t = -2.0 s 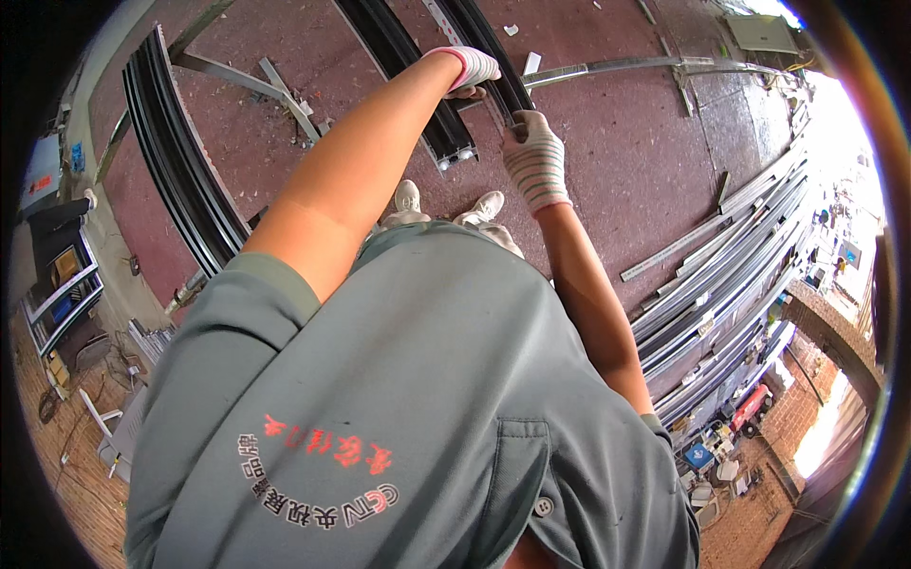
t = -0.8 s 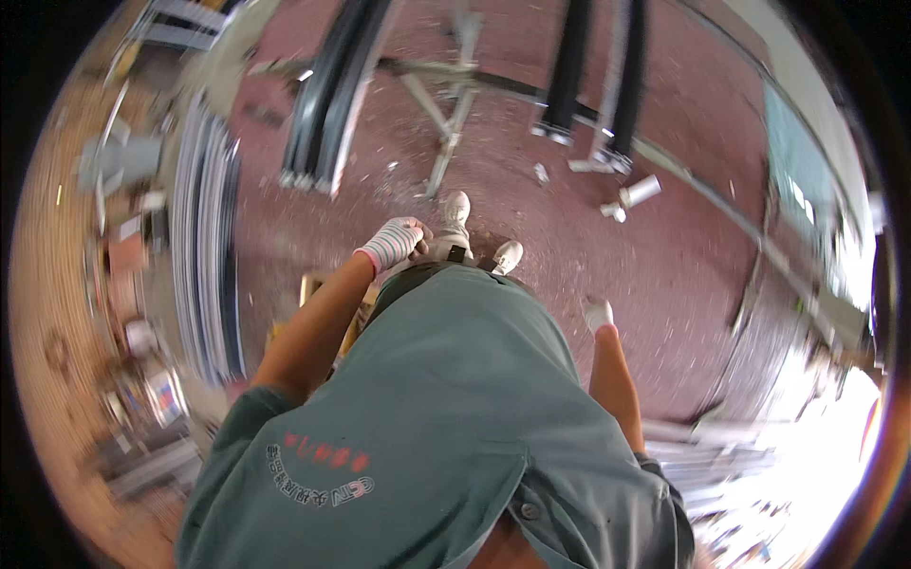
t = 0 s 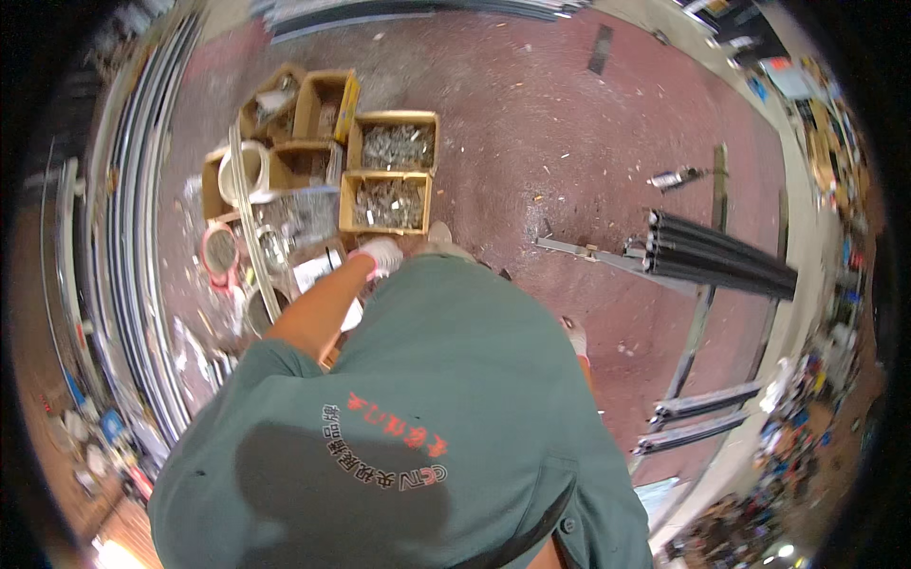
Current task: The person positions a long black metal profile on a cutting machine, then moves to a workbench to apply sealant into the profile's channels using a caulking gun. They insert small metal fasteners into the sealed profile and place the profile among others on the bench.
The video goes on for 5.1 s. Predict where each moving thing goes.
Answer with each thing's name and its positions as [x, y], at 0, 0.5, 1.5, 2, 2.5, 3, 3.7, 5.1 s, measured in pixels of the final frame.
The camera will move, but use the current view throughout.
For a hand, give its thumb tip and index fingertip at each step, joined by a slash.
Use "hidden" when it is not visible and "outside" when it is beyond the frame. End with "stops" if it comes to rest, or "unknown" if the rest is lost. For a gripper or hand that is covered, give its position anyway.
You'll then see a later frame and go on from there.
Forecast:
bunch of small metal connectors: hidden hidden hidden [416, 192] [400, 201] [390, 190] [391, 187] [366, 149]
left hand: [381, 268]/[382, 264] [337, 272]/[342, 276] [421, 231]/[428, 227] [410, 221]/[418, 217] [397, 205]/[404, 212] [385, 192]/[395, 196] [387, 186]/[398, 194] [356, 148]/[372, 163]
right hand: [556, 320]/[559, 318] [516, 215]/[522, 212] [410, 203]/[408, 186] [415, 196]/[416, 185] [406, 197]/[407, 194] [400, 194]/[396, 185] [427, 162]/[432, 152] [373, 167]/[365, 143]

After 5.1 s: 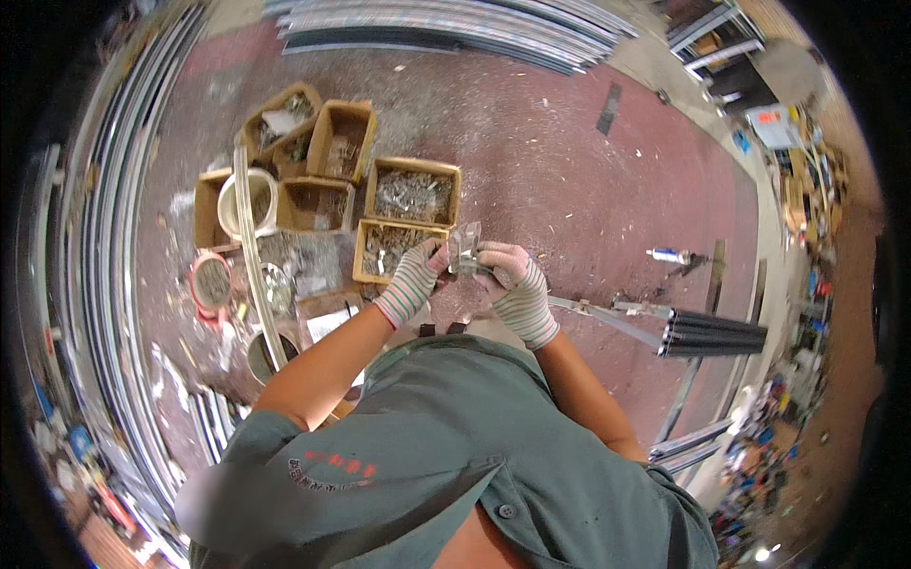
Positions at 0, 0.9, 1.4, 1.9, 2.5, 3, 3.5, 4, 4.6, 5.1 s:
bunch of small metal connectors: [464, 250] [649, 372] [668, 377] [668, 425] [675, 432] [665, 448] stops
left hand: [448, 244]/[452, 254] [644, 364]/[628, 355] [679, 358]/[665, 370] [678, 416]/[656, 421] [684, 436]/[672, 431] [668, 456]/[662, 441] stops
right hand: [477, 277]/[483, 258] [646, 396]/[668, 390] [653, 394]/[677, 394] [655, 439]/[674, 446] [623, 467]/[635, 471] [629, 453]/[637, 451] [630, 450]/[634, 448] stops

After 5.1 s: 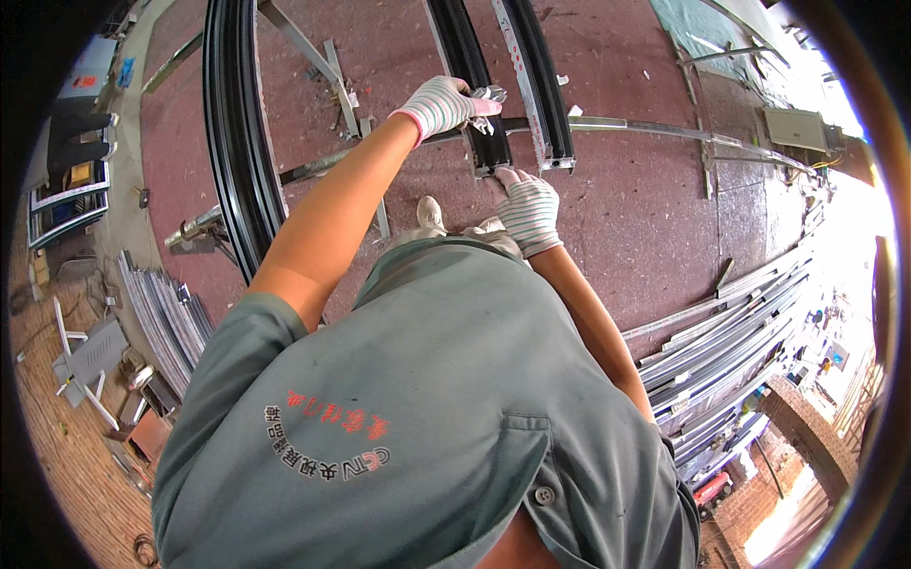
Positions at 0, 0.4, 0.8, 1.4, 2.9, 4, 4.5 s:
bunch of small metal connectors: [485, 110] [480, 101] [507, 155] [487, 158] [482, 124] [531, 192] [529, 163]
small metal corner connector: hidden hidden hidden [550, 157] [506, 174] hidden hidden
left hand: [502, 108]/[474, 111] [486, 92]/[483, 117] [494, 141]/[498, 182] [499, 147]/[504, 164] [493, 123]/[470, 133] [553, 187]/[540, 208] [550, 158]/[534, 162]
right hand: [492, 184]/[501, 177] [511, 176]/[525, 152] [514, 187]/[518, 157] [543, 185]/[551, 166] [512, 187]/[520, 174] [520, 214]/[542, 188] [562, 201]/[576, 189]

